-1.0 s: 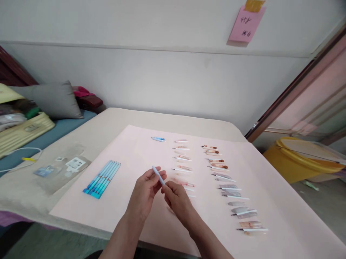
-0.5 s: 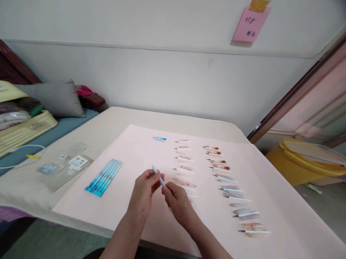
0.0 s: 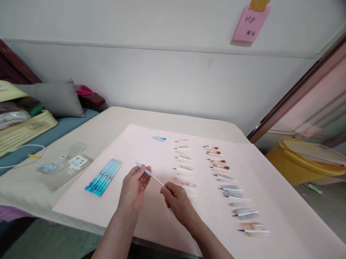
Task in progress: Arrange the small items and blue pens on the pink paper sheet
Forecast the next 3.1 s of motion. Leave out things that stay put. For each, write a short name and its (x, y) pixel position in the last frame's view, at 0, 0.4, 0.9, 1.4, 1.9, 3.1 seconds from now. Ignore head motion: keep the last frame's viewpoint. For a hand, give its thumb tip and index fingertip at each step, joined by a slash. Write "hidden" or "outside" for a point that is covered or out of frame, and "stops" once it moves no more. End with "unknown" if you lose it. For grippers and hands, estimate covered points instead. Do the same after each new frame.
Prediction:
light blue pen barrel: (144, 169) (144, 169) (142, 169) (139, 169) (143, 170) (159, 177)
thin white pen refill: (157, 181) (158, 181) (164, 180) (164, 179) (160, 181) (162, 181)
left hand: (145, 166)/(144, 167) (145, 166)/(144, 167) (142, 166)/(140, 167) (141, 167)/(139, 167) (143, 167)/(143, 169) (161, 175)/(161, 176)
right hand: (164, 187)/(164, 198) (166, 186)/(164, 193) (174, 185)/(175, 189) (176, 185)/(177, 188) (170, 186)/(172, 191) (168, 183)/(169, 188)

